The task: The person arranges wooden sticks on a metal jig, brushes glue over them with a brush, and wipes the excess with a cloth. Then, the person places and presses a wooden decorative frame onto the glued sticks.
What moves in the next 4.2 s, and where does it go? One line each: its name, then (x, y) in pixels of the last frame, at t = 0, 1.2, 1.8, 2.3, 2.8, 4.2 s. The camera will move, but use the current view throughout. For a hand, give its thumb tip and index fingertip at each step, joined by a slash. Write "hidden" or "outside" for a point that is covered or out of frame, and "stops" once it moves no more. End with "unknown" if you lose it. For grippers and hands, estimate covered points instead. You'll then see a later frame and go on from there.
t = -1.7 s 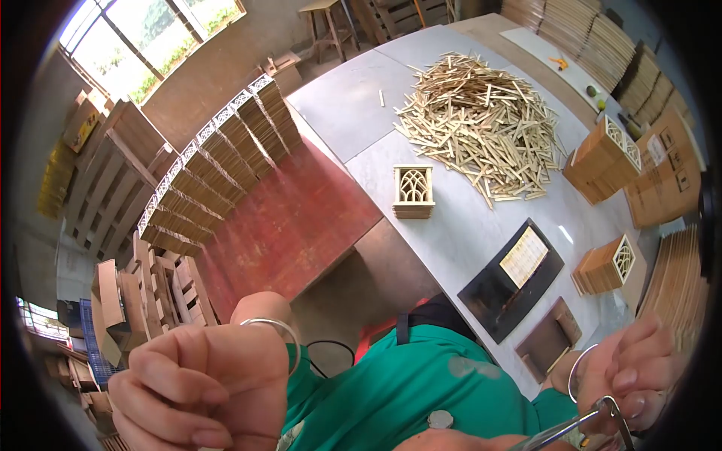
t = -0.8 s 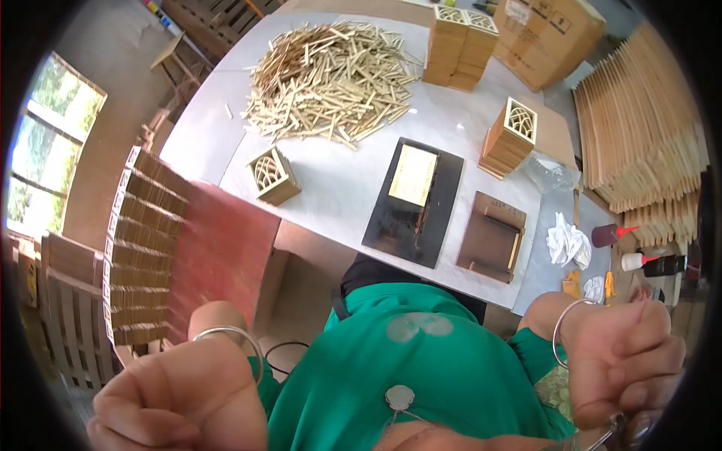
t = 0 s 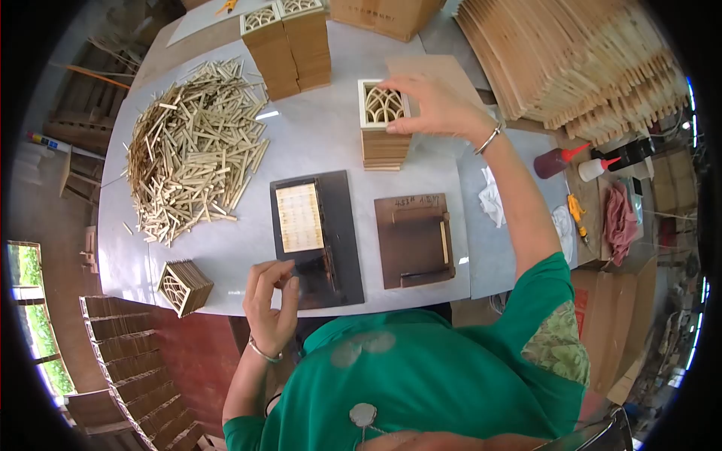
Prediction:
wooden decorative lattice frame: (382, 105) (423, 241) stops
thin wooden stick: (302, 248) (302, 248) (302, 248) (299, 248) (343, 269) (422, 222)
left hand: (291, 280)/(289, 265) (412, 272)/(414, 254) (310, 276)/(310, 267) (264, 275)/(262, 267) (318, 274)/(322, 263) (390, 234)/(401, 220)
right hand: (391, 131)/(381, 87) (433, 265)/(430, 244) (346, 255)/(348, 250) (322, 245)/(327, 247) (369, 272)/(372, 270) (433, 243)/(430, 226)

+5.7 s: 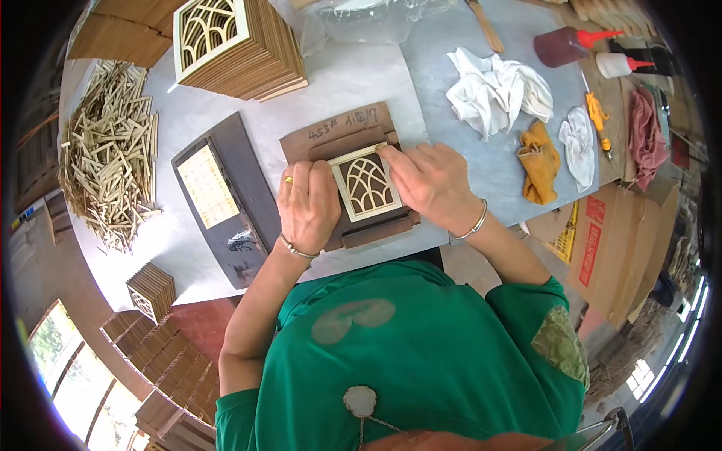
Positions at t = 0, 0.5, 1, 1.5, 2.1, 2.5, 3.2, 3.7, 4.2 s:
thin wooden stick: (222, 220) (222, 220) (222, 220) (222, 220) (222, 220) (219, 219) (344, 225) (373, 220) (376, 218)
left hand: (323, 175)/(327, 168) (326, 202)/(324, 187) (329, 203)/(328, 188) (335, 222)/(332, 201) (205, 248)/(197, 243) (201, 241)/(194, 237) (310, 236)/(310, 235) (335, 230)/(336, 229) (340, 228)/(340, 229)
right hand: (395, 164)/(383, 147) (402, 195)/(385, 182) (397, 199)/(384, 186) (398, 204)/(386, 195) (240, 218)/(241, 215) (239, 214)/(240, 215) (378, 247)/(357, 234) (389, 246)/(368, 226) (390, 240)/(374, 219)

